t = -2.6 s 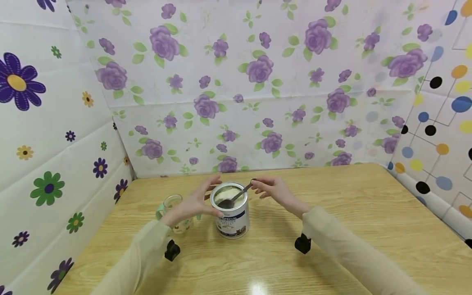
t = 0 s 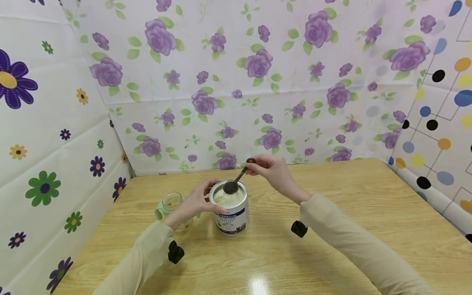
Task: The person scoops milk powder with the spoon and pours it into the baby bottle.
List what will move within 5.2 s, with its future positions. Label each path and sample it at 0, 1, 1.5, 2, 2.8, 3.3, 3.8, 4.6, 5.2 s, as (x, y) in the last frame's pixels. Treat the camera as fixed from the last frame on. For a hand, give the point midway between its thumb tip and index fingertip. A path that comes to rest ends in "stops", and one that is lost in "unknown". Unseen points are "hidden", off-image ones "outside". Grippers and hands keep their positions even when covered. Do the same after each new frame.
dark brown spoon: (239, 177) (238, 189) (240, 188) (241, 184) (243, 182) (242, 181) (243, 180) (240, 174) (226, 170)
left hand: (221, 192) (220, 192) (220, 193) (221, 192) (220, 193) (220, 192) (210, 183) (174, 183) (169, 197)
right hand: (244, 165) (240, 176) (247, 174) (250, 169) (253, 168) (253, 167) (254, 166) (250, 161) (238, 158)

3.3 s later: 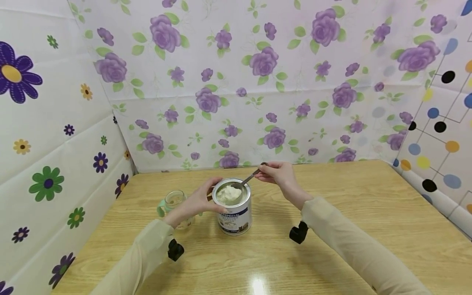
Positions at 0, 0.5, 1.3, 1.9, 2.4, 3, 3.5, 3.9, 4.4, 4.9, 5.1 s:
dark brown spoon: (246, 180) (246, 179) (243, 172) (229, 169) (216, 170) (201, 175) (194, 178) (190, 179) (188, 180) stops
left hand: (223, 191) (213, 181) (176, 181) (172, 194) (175, 200) stops
right hand: (256, 167) (257, 165) (254, 160) (242, 157) (230, 156) (214, 160) (207, 162) (202, 162) (197, 163) (192, 165) (191, 165)

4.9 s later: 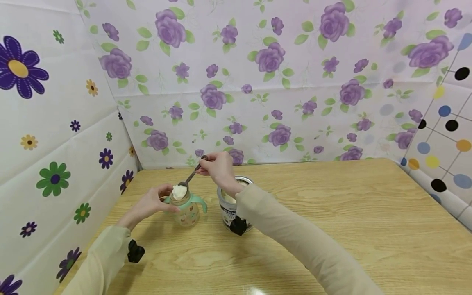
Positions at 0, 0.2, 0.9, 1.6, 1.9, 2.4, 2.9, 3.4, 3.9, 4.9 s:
dark brown spoon: (190, 177) (190, 177) (189, 183) (188, 185) (187, 186) (186, 187) (186, 185) (190, 175) (197, 168) (238, 155)
left hand: (180, 198) (180, 199) (180, 197) (180, 197) (180, 197) (180, 197) (180, 197) (180, 197) (180, 199) (185, 177)
right hand: (197, 161) (196, 162) (195, 169) (191, 172) (191, 174) (192, 175) (192, 173) (199, 163) (209, 155) (248, 143)

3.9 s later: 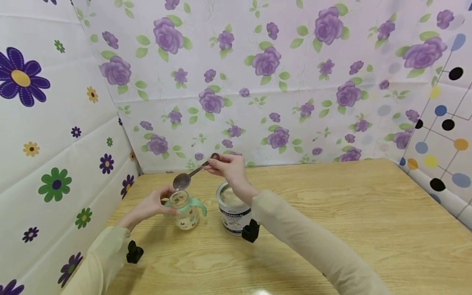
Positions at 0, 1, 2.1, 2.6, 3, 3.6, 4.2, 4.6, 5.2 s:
dark brown spoon: (195, 171) (236, 158) (246, 176) (243, 181) (238, 186) (238, 189) (246, 185) (250, 183) (251, 184)
left hand: (180, 202) (184, 181) (224, 191) stops
right hand: (207, 159) (246, 146) (252, 167) (246, 174) (242, 178) (241, 180) (255, 174) (260, 174) (262, 174)

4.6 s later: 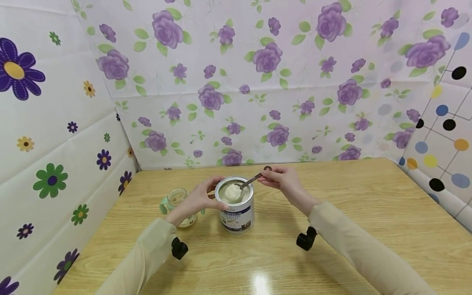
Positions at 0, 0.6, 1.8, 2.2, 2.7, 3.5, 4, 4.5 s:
dark brown spoon: (249, 181) (250, 181) (249, 181) (249, 180) (249, 178) (250, 176) (250, 171) (238, 163)
left hand: (225, 190) (225, 190) (225, 190) (225, 190) (225, 190) (221, 187) (211, 182) (192, 179)
right hand: (259, 172) (261, 172) (258, 170) (260, 169) (259, 168) (260, 166) (260, 161) (249, 153)

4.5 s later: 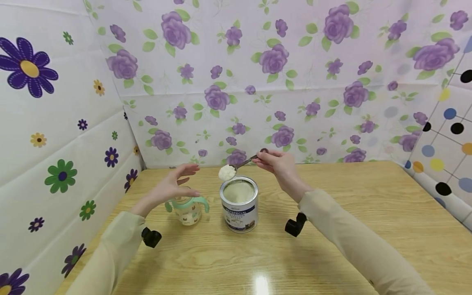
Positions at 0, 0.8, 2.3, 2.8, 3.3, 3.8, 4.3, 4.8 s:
dark brown spoon: (243, 163) (221, 163) (198, 175) (194, 177) (192, 182) (190, 185) (191, 185) (193, 181)
left hand: (198, 177) (183, 188) (184, 195) stops
right hand: (254, 154) (233, 153) (209, 162) (203, 164) (197, 169) (194, 173) (197, 176) (199, 171)

